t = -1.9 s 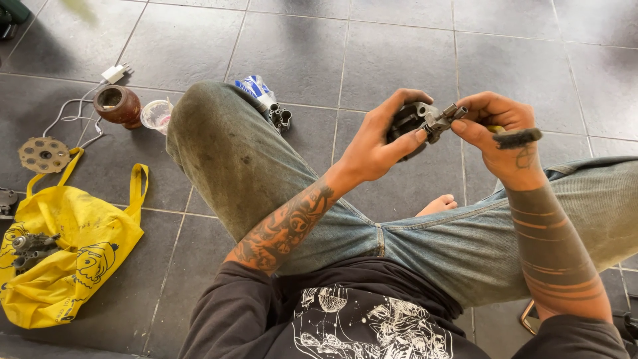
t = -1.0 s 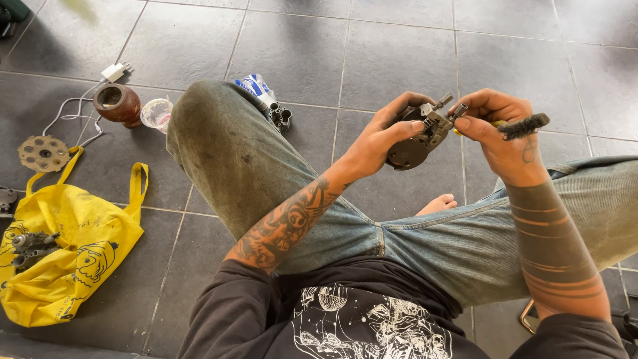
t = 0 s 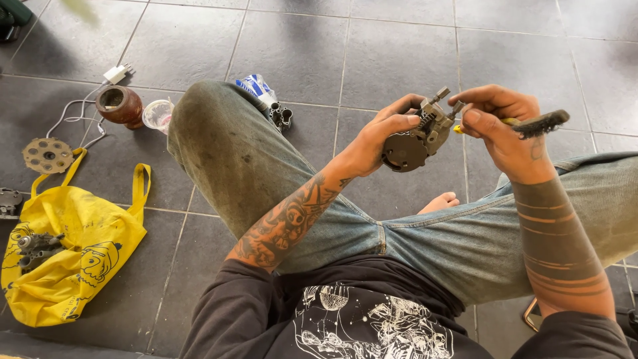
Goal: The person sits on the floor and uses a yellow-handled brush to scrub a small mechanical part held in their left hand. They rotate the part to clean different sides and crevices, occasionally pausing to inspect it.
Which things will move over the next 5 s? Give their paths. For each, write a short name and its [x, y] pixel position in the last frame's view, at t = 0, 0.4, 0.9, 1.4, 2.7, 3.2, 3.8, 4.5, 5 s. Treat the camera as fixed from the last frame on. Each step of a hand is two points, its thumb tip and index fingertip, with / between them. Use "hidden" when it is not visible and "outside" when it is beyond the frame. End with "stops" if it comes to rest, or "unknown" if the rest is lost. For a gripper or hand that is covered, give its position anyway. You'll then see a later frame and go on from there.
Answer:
dark metal mechanical part: [416, 138] [418, 138] [417, 123] [416, 117] [417, 121] [416, 125] [413, 126] [406, 131] [402, 130]
yellow-handled brush: [518, 125] [512, 124] [499, 122] [497, 118] [496, 124] [497, 125] [468, 139] [456, 143] [446, 142]
left hand: [417, 118]/[431, 113] [421, 123]/[434, 114] [421, 125]/[426, 105] [420, 127]/[422, 101] [419, 125]/[425, 104] [420, 123]/[428, 106] [422, 135]/[428, 112] [418, 139]/[422, 117] [412, 138]/[418, 115]
right hand: [464, 113]/[453, 102] [457, 120]/[452, 115] [453, 115]/[453, 112] [450, 110]/[451, 110] [449, 112]/[447, 108] [451, 114]/[449, 110] [442, 133]/[444, 123] [438, 135]/[437, 127] [431, 134]/[429, 129]

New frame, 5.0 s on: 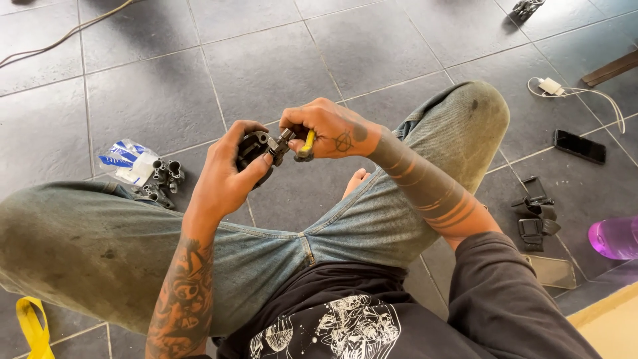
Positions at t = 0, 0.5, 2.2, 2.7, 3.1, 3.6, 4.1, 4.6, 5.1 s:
dark metal mechanical part: [260, 152] [256, 152] [278, 136] [278, 147] [272, 139] stops
yellow-handled brush: [307, 144] [299, 147] hidden hidden hidden [331, 136] [336, 131] [336, 134] [333, 136]
left hand: [269, 156]/[268, 131] [266, 157]/[266, 131] [277, 137]/[280, 115] [285, 146]/[289, 128] [279, 144]/[282, 126] [269, 152]/[272, 133] [268, 153]/[268, 136] [273, 155]/[271, 139] [277, 157]/[273, 140]

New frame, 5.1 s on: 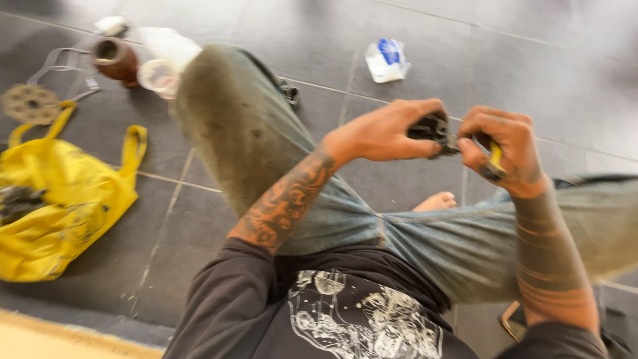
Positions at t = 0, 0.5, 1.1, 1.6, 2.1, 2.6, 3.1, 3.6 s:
dark metal mechanical part: [432, 134] [428, 140] [428, 144] [434, 138] [437, 149] [436, 152] [435, 156] [435, 158]
yellow-handled brush: [493, 160] [508, 150] [515, 142] [517, 142] hidden hidden hidden [515, 144]
left hand: [437, 149]/[439, 131] [436, 143]/[445, 134] [443, 129]/[451, 134] [449, 130]/[455, 129] [452, 132]/[458, 150] [453, 132]/[457, 151] [452, 136]/[459, 154] [452, 139]/[460, 151]
right hand: [466, 140]/[466, 146] [467, 135]/[468, 131] [470, 125]/[469, 117] [483, 118]/[479, 110] [487, 123]/[481, 114] [492, 120]/[486, 112] [485, 132]/[483, 120] [482, 132]/[478, 124]

